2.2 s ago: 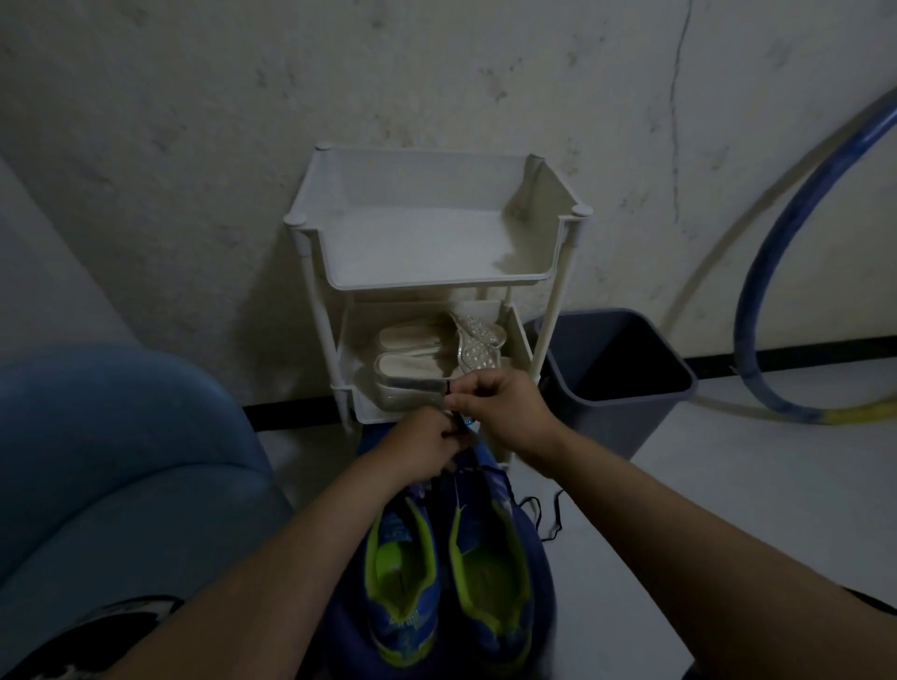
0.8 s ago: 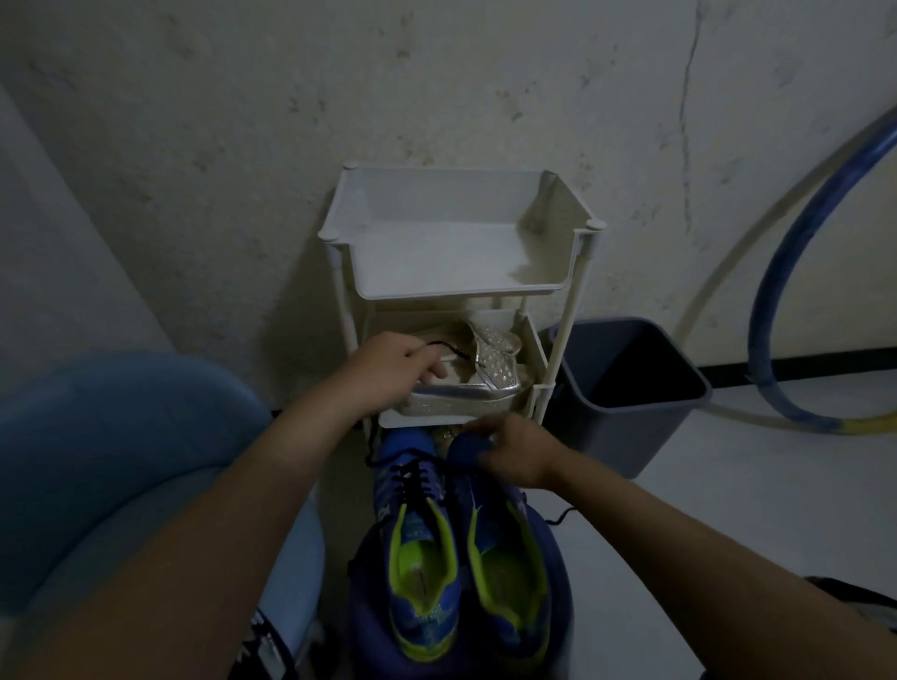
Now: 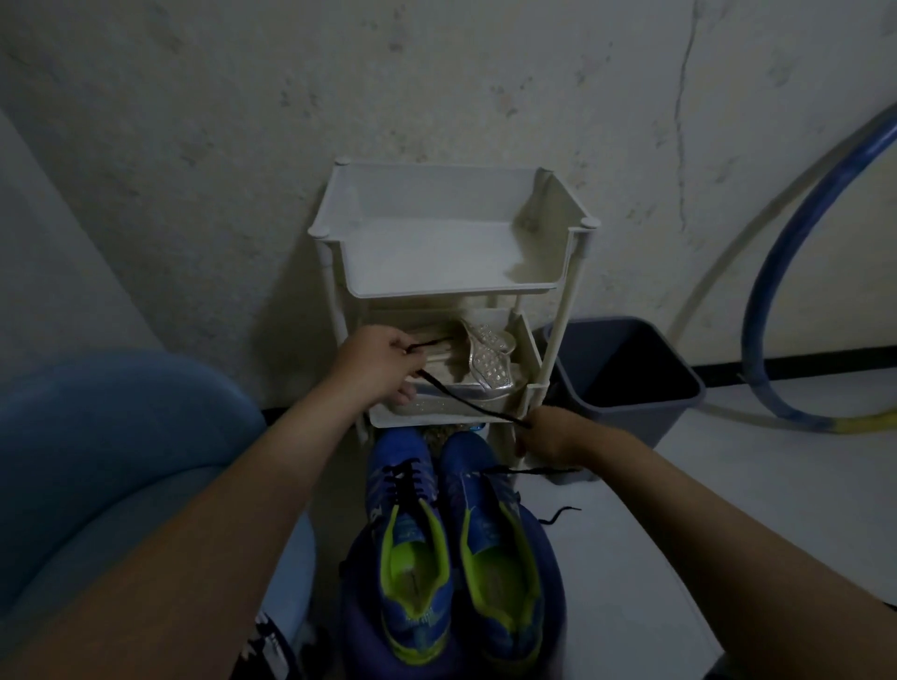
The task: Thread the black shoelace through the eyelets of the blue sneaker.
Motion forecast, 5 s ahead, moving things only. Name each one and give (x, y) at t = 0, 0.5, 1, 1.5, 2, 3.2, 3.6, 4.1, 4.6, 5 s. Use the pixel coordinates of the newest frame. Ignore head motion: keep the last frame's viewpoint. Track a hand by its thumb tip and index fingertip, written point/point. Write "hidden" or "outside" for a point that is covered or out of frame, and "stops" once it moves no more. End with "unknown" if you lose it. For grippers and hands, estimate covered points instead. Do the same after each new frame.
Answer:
black shoelace: (476, 407) (475, 399) (484, 416) (509, 457) (525, 479) (458, 478) (459, 475) (452, 439) (451, 390) (439, 391)
left hand: (424, 356)/(421, 354) (486, 370)/(487, 378) (462, 390)/(459, 394) (476, 415)/(466, 425) (470, 419)/(469, 431) (440, 476)/(444, 488) (444, 472)/(449, 479) (440, 412)/(440, 420) (450, 399)/(452, 418) (416, 316)/(431, 330)
right hand: (519, 438)/(516, 441) (462, 413)/(452, 422) (482, 429)/(472, 424) (477, 420)/(466, 424) (483, 435)/(486, 443) (467, 471)/(465, 476) (466, 474)/(464, 477) (452, 451)/(454, 455) (452, 376)/(454, 388) (449, 417)/(449, 429)

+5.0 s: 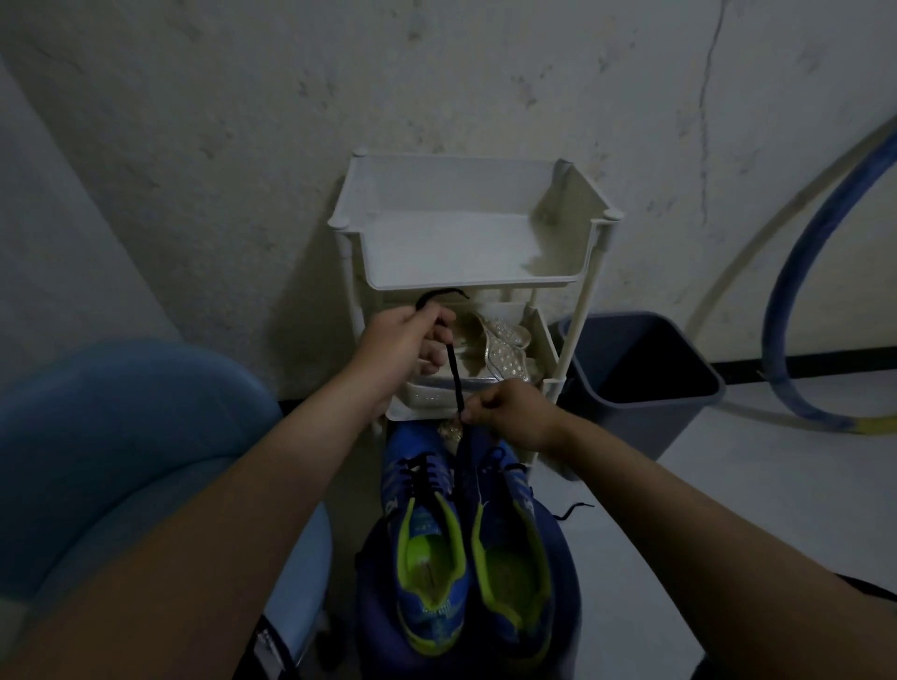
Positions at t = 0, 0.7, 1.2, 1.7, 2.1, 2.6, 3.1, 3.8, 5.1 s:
black shoelace: (457, 384) (458, 415) (410, 421) (439, 406) (452, 410) (459, 372) (454, 256) (407, 351) (464, 469)
left hand: (434, 308)/(449, 323) (464, 377)/(478, 406) (407, 343)/(413, 360) (472, 308)/(483, 347) (473, 293)/(491, 311) (456, 177)/(486, 198) outside (458, 152)/(486, 188) (445, 451)/(431, 460)
right hand: (466, 411)/(465, 423) (480, 429)/(469, 426) (487, 484)/(471, 442) (519, 476)/(519, 445) (520, 371)/(520, 391) (530, 245)/(503, 227) outside (518, 179)/(497, 209) (494, 477)/(483, 454)

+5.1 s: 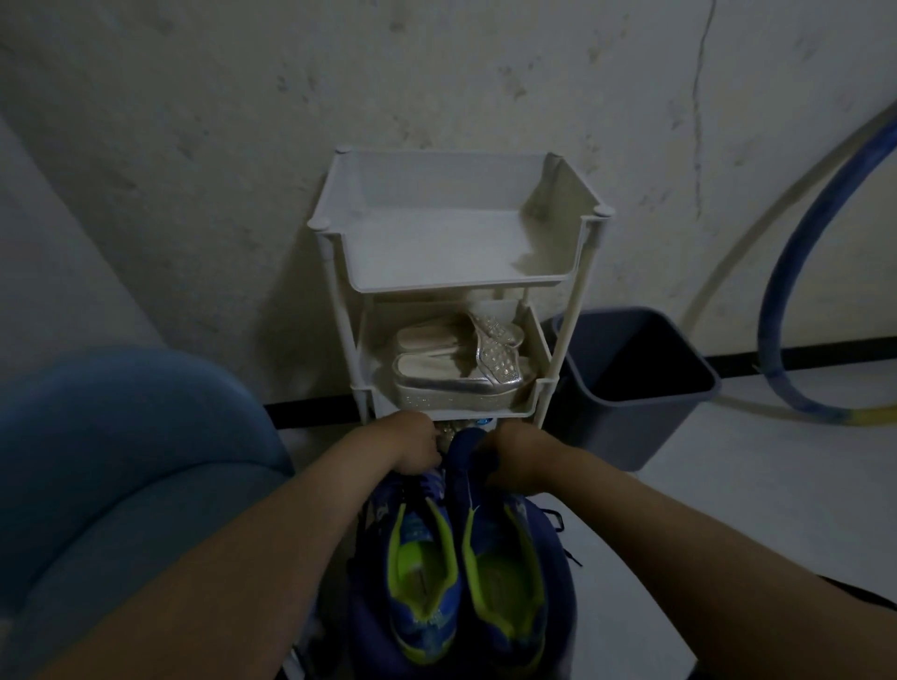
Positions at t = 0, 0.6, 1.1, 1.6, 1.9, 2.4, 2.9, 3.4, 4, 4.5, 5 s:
black shoelace: (455, 472) (448, 415) (454, 422) (495, 428) (477, 407) (492, 434) (489, 433) (496, 475) (505, 477) stops
left hand: (436, 455)/(422, 463) (454, 377)/(479, 366) (375, 430)/(368, 422) (492, 419)/(510, 420) (440, 390)/(433, 410) (502, 429)/(509, 425) (487, 429)/(479, 446) (475, 461)/(476, 473) (493, 469)/(489, 482) (490, 465)/(481, 485) (497, 477)/(488, 489)
right hand: (486, 480)/(475, 456) (467, 405)/(439, 408) (526, 444)/(525, 449) (484, 397)/(496, 433) (516, 420)/(503, 434) (490, 434)/(493, 438) (489, 430)/(490, 424) (502, 473)/(516, 482) (513, 477)/(521, 482) (508, 474)/(516, 479) (515, 475)/(519, 487)

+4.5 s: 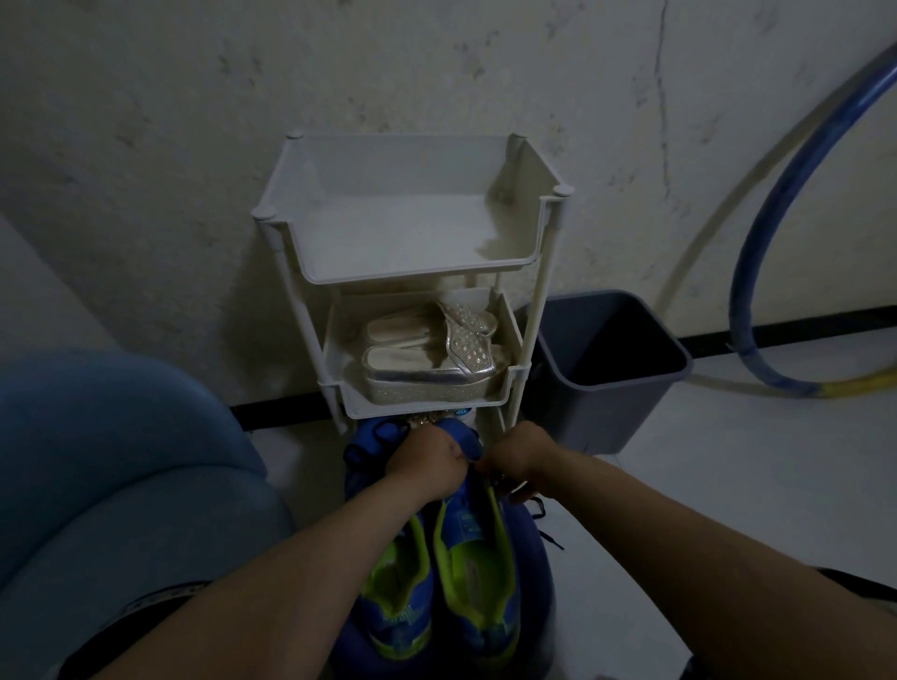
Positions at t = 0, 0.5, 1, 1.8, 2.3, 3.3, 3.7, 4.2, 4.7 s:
black shoelace: (476, 467) (481, 469) (490, 434) (482, 411) (470, 393) (463, 464) (486, 466) (483, 465) (494, 423)
left hand: (463, 456)/(454, 477) (471, 468)/(462, 480) (485, 442)/(483, 440) (449, 372)/(466, 366) (452, 331)/(470, 334) (402, 422)/(440, 409) (440, 499)/(459, 503) (450, 429)/(468, 433) (458, 398)/(473, 404)
right hand: (482, 465)/(491, 469) (488, 465)/(493, 477) (504, 391)/(493, 404) (476, 362)/(468, 383) (487, 386)/(466, 390) (463, 448)/(469, 471) (500, 451)/(491, 441) (499, 462)/(504, 454) (465, 376)/(465, 398)

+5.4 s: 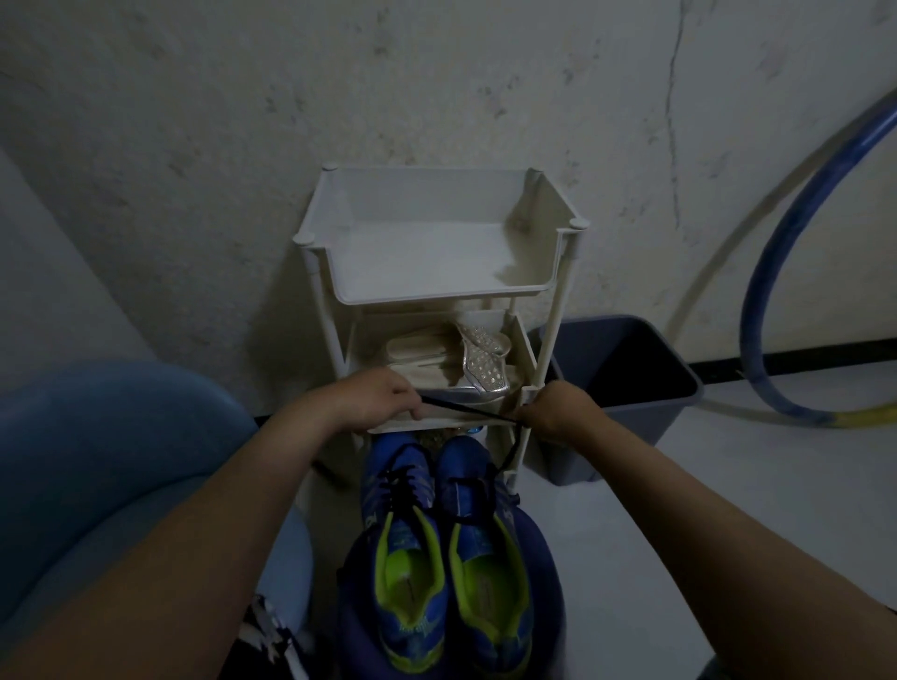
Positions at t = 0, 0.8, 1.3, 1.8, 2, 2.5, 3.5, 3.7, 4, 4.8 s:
black shoelace: (469, 409) (471, 414) (475, 432) (480, 449) (480, 450) (482, 457) (450, 498) (450, 501) (451, 500) (450, 489)
left hand: (423, 399)/(426, 417) (427, 405)/(424, 429) (459, 420)/(452, 443) (468, 421)/(456, 446) (461, 424)/(458, 449) (462, 431)/(460, 454) (445, 502)/(437, 495) (447, 504)/(437, 498) (448, 506)/(436, 495) (427, 479)/(429, 484)
right hand: (513, 411)/(528, 418) (525, 419)/(527, 417) (481, 424)/(480, 433) (465, 443)/(459, 441) (473, 438)/(465, 437) (469, 443)/(475, 451) (463, 480)/(472, 464) (461, 481)/(470, 472) (459, 481)/(469, 487) (455, 484)/(456, 481)

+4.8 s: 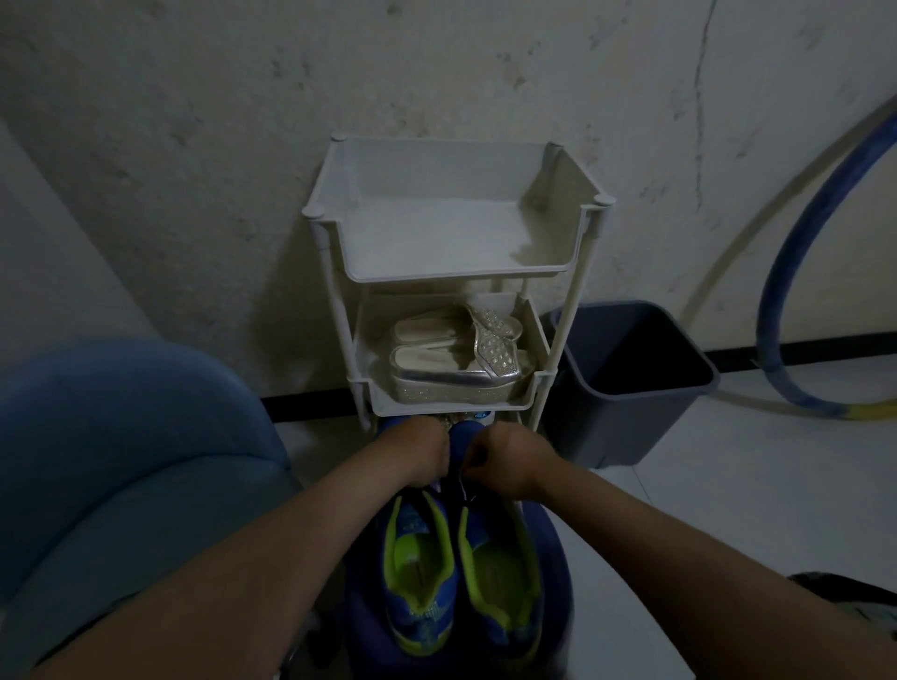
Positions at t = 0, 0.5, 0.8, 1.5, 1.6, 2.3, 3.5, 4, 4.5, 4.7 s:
black shoelace: (460, 474) (454, 421) (455, 400) (447, 379) (447, 400) (438, 394) (396, 445) (455, 409) (451, 380) (449, 404)
left hand: (436, 464)/(438, 469) (445, 384)/(447, 392) (461, 431)/(460, 441) (427, 388)/(443, 388) (441, 421)/(451, 426) (440, 361)/(453, 370) (414, 378)/(412, 398) (456, 380)/(458, 403) (384, 362)/(389, 372) (365, 407)/(355, 389)
right hand: (465, 470)/(466, 466) (451, 439)/(453, 447) (456, 367)/(464, 388) (443, 382)/(450, 403) (446, 361)/(450, 384) (449, 419)/(448, 429) (463, 506)/(459, 492) (483, 393)/(461, 385) (512, 416)/(508, 430) (521, 421)/(520, 427)

